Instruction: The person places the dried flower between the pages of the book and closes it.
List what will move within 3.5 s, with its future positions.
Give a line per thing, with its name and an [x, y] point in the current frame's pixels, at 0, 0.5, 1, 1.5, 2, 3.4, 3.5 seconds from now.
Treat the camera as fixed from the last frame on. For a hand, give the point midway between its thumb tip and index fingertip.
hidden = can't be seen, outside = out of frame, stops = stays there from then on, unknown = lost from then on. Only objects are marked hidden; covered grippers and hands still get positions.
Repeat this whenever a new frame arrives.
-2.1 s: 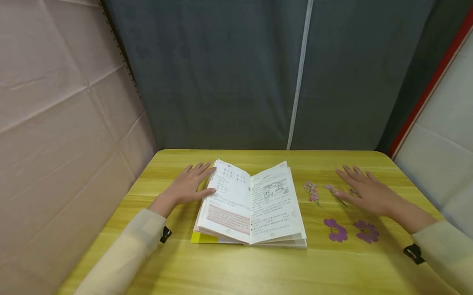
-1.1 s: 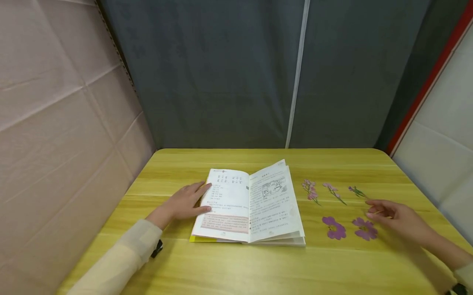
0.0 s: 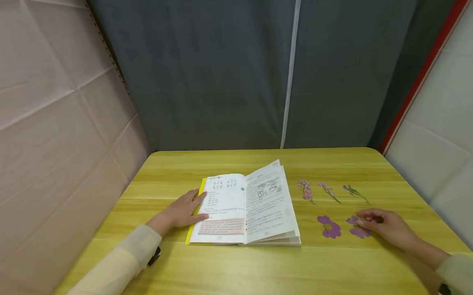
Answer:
purple pressed flower: [359, 227] [359, 227] [358, 226] [356, 217] [349, 208] [267, 176] [263, 177]
right hand: [361, 220] [357, 220] [357, 220] [361, 213] [355, 201] [270, 170] [266, 172]

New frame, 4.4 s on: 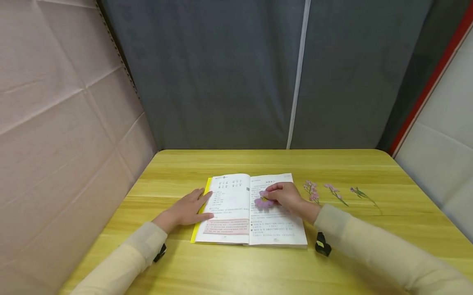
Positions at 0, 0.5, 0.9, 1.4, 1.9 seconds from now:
purple pressed flower: [265, 201] [260, 206] stops
right hand: [266, 195] [261, 200] [259, 203] [263, 199] [273, 189]

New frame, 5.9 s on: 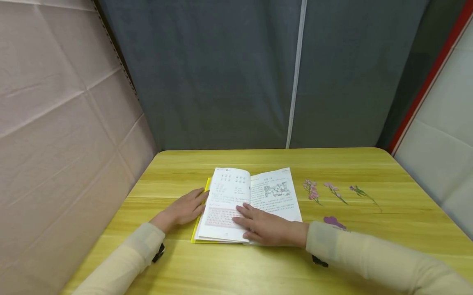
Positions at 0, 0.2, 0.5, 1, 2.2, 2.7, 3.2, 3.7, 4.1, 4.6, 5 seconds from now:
right hand: [238, 230] [237, 231] [236, 233] [235, 234] [252, 217] [294, 196] [343, 184] [363, 184] [363, 187] [361, 190] [360, 191]

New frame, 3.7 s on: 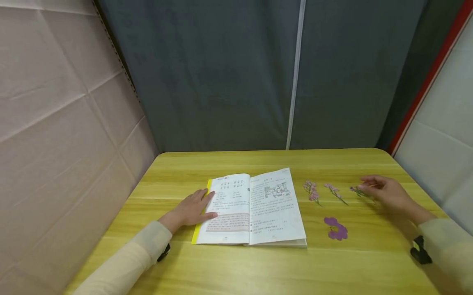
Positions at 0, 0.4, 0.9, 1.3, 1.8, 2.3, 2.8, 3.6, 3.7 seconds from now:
dried flower with green leaves and long stem: [361, 193] [361, 193] [361, 193] [361, 193] [360, 191] [349, 184] [328, 177] [282, 175] [278, 176]
right hand: [363, 184] [364, 188] [361, 190] [361, 191] [361, 191] [348, 182] [327, 175] [283, 175] [279, 176]

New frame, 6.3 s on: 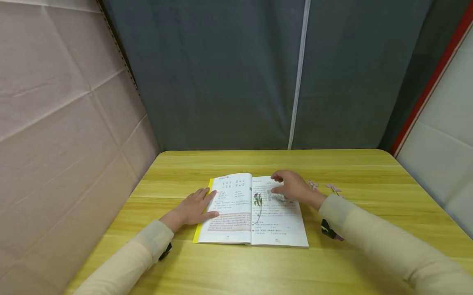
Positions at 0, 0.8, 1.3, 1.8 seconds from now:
right hand: [272, 186] [281, 183] [282, 184] [279, 175]

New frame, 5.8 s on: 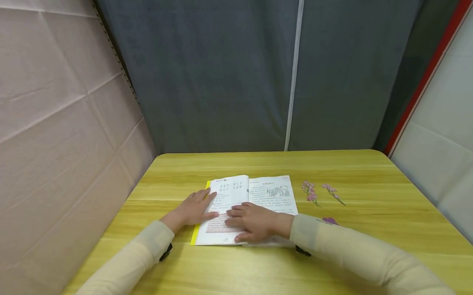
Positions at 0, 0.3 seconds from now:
right hand: [228, 233] [235, 224]

